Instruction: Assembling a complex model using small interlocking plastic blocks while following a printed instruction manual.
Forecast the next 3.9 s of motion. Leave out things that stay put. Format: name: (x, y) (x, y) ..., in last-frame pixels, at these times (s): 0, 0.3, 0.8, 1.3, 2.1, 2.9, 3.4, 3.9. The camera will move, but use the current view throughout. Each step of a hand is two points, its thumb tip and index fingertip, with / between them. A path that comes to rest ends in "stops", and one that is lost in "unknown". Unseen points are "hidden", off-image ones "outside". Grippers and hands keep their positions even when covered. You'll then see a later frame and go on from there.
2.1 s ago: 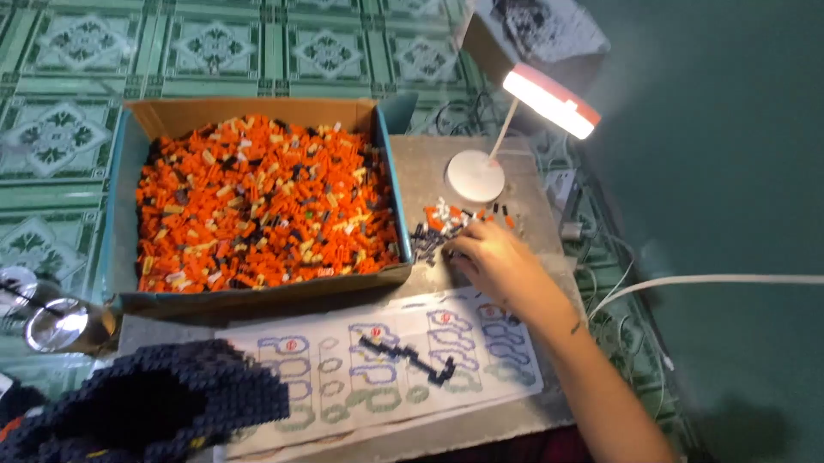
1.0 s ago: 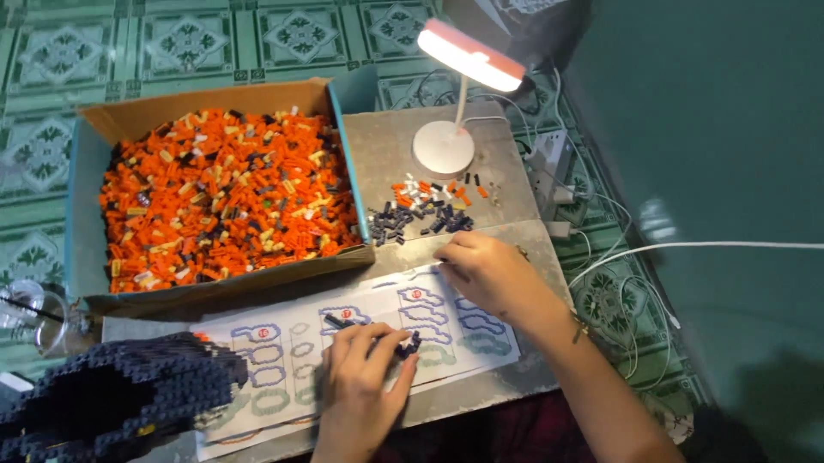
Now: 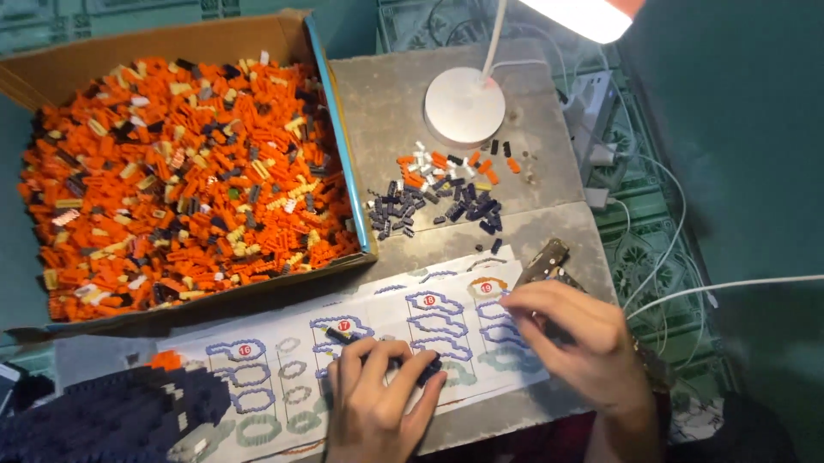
dark navy zigzag block assembly: (379, 350) (380, 352) (387, 353) (389, 342) (403, 318) stops
small dark navy block: (505, 297) (498, 289) (501, 301) (481, 311) (449, 335) (438, 353) (439, 355) hidden
left hand: (438, 381)/(432, 355) (445, 385)/(436, 359) (437, 384)/(432, 359) (444, 381)/(437, 358) (420, 382)/(428, 355) (429, 378)/(432, 357) stops
right hand: (516, 323)/(505, 299) (507, 319)/(499, 290) (502, 321)/(500, 299) (493, 332)/(482, 305) (459, 357)/(454, 340) (452, 368)/(444, 349) (453, 368)/(445, 353) (468, 363)/(446, 343)

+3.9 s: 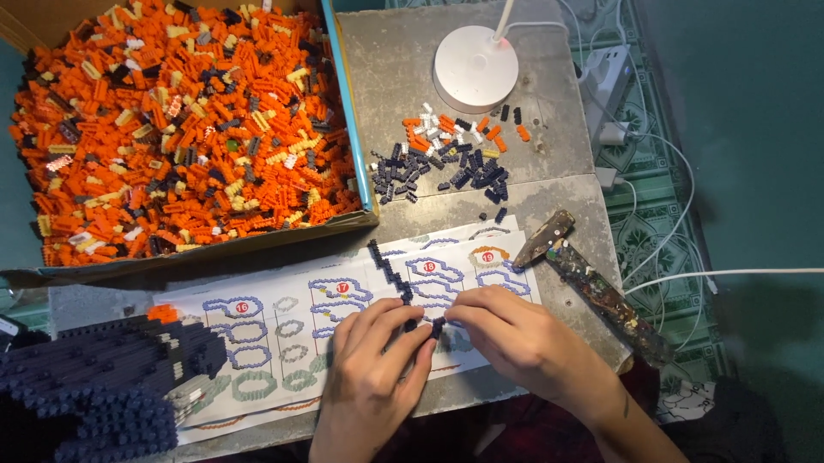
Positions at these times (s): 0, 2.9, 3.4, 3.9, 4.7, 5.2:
dark navy zigzag block assembly: (403, 292) (400, 303) (400, 303) (400, 303) (406, 298) (453, 316)
small dark navy block: hidden hidden hidden hidden (450, 175) (471, 290)
left hand: (428, 351)/(430, 329) (402, 369)/(412, 364) unknown
right hand: (468, 337)/(447, 316) (479, 263)/(471, 238) (459, 203)/(461, 192) (490, 188)/(483, 175) (467, 184)/(464, 170) (506, 347)/(501, 332)

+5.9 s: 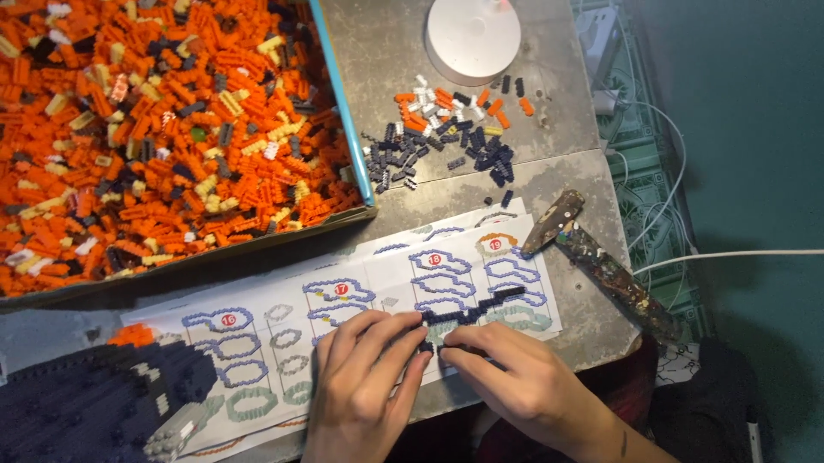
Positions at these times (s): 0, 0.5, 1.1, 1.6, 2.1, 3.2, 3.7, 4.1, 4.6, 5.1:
dark navy zigzag block assembly: (461, 315) (459, 317) (458, 317) (409, 313) (424, 342) (399, 325) stops
right hand: (459, 371)/(447, 354) (451, 371)/(445, 357) (448, 381)/(436, 357) (452, 365)/(445, 344) (474, 347)/(468, 326) (440, 361)/(450, 311) (438, 358)/(450, 309) (442, 366)/(449, 308) (507, 218)/(497, 195) (489, 200)/(492, 189)

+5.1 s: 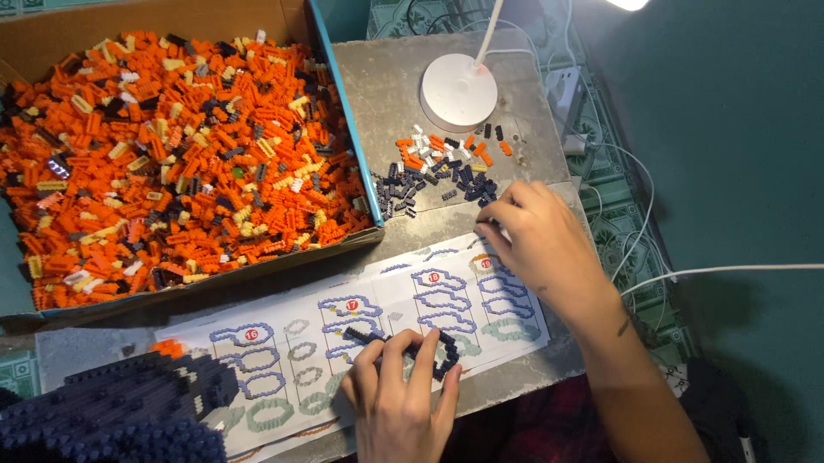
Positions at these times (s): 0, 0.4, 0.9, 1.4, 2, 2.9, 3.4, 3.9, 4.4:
dark navy zigzag block assembly: (409, 347) (407, 344) (405, 340) (426, 313) (434, 315) (449, 315) (448, 317) (433, 320) (421, 337)
small dark navy block: hidden hidden hidden hidden (484, 341) (451, 343) (448, 341) hidden hidden
left hand: (455, 374)/(435, 339) (452, 374)/(437, 335) (452, 375)/(438, 335) (431, 385)/(444, 346) (439, 374)/(443, 352) (441, 376)/(444, 351) (441, 375)/(443, 350) (457, 380)/(443, 354) (463, 377)/(446, 354)
right hand: (484, 229)/(485, 220) (466, 197)/(467, 191) (447, 183)/(445, 173) (502, 346)/(496, 325) (495, 361)/(490, 346) (465, 358)/(463, 347) (464, 368)/(460, 352) (475, 367)/(459, 341) (480, 378)/(466, 337)

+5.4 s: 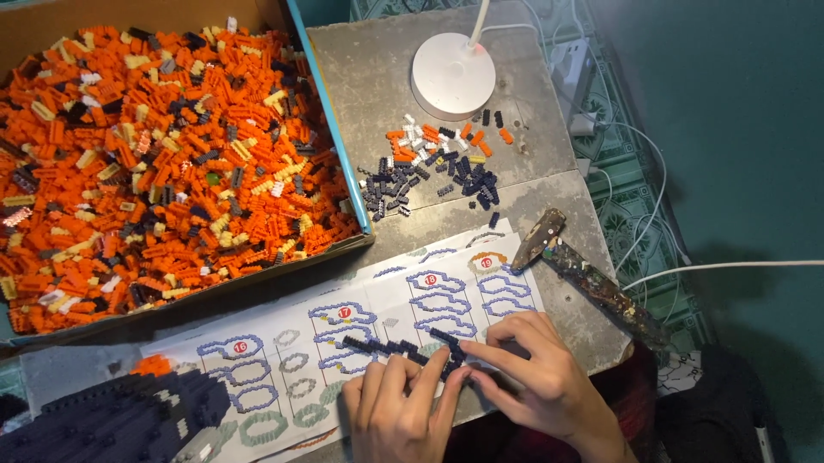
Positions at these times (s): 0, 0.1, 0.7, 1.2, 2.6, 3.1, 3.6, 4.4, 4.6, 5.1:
dark navy zigzag block assembly: (407, 350) (406, 349) (408, 346) (407, 348) (405, 353) (460, 413) (479, 414) (441, 404) (423, 385) (423, 348)
left hand: (460, 373)/(443, 356) (461, 373)/(442, 354) (454, 379)/(447, 356) (450, 376)/(444, 355) (442, 392)/(442, 372) (469, 425)/(461, 395) (457, 429)/(465, 409) (467, 407)/(451, 377) (446, 390)/(365, 348) (458, 391)/(385, 327)
right hand: (476, 382)/(465, 350) (476, 381)/(465, 350) (474, 369)/(465, 343) (473, 369)/(466, 343) (449, 366)/(449, 344) (470, 416)/(469, 404) (484, 429)/(483, 405) (493, 382)/(490, 376) (496, 356)/(493, 342) (505, 349)/(503, 333)

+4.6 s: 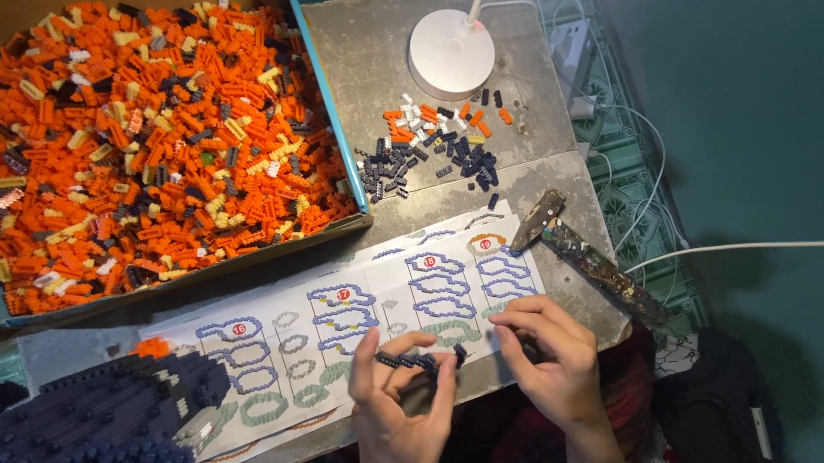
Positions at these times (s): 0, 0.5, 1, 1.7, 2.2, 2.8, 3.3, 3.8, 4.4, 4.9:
dark navy zigzag block assembly: (422, 363) (423, 326) (419, 321) (405, 314) (411, 312) (410, 310) (409, 308) (410, 307) (406, 313) (404, 311)
small dark navy block: (494, 323) (501, 312) (505, 321) (494, 307) (474, 307) (448, 308) (444, 302) hidden hidden hidden
left hand: (446, 368)/(365, 325) (458, 369)/(385, 306) (444, 366)/(426, 323) (455, 365)/(462, 344) (458, 360)/(461, 345) (461, 361)/(462, 344) (457, 360)/(457, 348) (460, 361)/(460, 343) (450, 363)/(443, 332) (450, 360)/(440, 328)
right hand: (495, 335)/(493, 321) (505, 328)/(503, 311) (504, 334)/(509, 323) (497, 330)/(497, 312) (485, 328)/(485, 312) (461, 326)/(457, 309) (471, 328)/(451, 303) (480, 342)/(452, 311) (478, 365)/(460, 338) (474, 363)/(458, 337)

